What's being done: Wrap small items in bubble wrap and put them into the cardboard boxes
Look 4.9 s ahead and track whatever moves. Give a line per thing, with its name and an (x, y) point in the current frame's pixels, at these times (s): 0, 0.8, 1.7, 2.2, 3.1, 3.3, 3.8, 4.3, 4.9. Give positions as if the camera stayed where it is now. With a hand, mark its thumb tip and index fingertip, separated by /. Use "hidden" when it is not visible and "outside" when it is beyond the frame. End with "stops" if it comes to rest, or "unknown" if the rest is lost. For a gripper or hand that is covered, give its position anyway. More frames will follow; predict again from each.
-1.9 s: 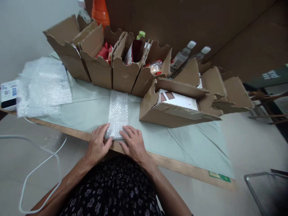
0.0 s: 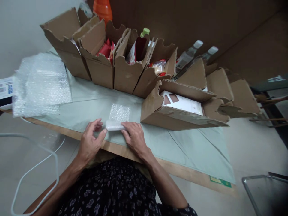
bubble wrap sheet around a small item: (117, 121) (118, 139) (130, 138) (146, 143) (168, 95) (170, 96) (164, 100) (162, 101) (126, 113)
open cardboard box with a white carton: (181, 110) (181, 110) (181, 110) (181, 110) (181, 110) (181, 110) (181, 110) (181, 110) (148, 125)
left hand: (105, 129)/(101, 120) (117, 144)/(118, 129) (126, 144)/(128, 131) (139, 145)/(140, 137) (132, 133)/(136, 130) (132, 133)/(136, 131) (133, 134)/(136, 131) (151, 125)/(143, 105) (134, 135)/(126, 117)
right hand: (122, 129)/(119, 124) (125, 136)/(124, 133) (124, 144)/(130, 130) (157, 150)/(157, 138) (177, 91)/(181, 83) (173, 91)/(174, 87) (164, 102)/(160, 96) (229, 139)/(234, 131) (181, 153)/(190, 135)

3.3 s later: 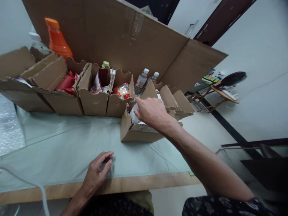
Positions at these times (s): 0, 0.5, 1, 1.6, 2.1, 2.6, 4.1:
bubble wrap sheet around a small item: (135, 114) (132, 118) (131, 119) (97, 142) (120, 147) (125, 145) hidden
open cardboard box with a white carton: (145, 127) (145, 127) (145, 127) (120, 147) (141, 143) (133, 128) (137, 99)
left hand: (111, 160)/(114, 155) (111, 160)/(114, 155) (126, 145)/(115, 126) (111, 163)/(100, 145) (127, 176)/(115, 153) (138, 181)/(128, 155) (155, 196)/(161, 183)
right hand: (135, 110)/(136, 106) (132, 120)/(128, 115) (182, 138)/(184, 130) (154, 166)/(157, 145) (167, 146)/(164, 132) (158, 124)/(153, 112) (161, 125)/(159, 123)

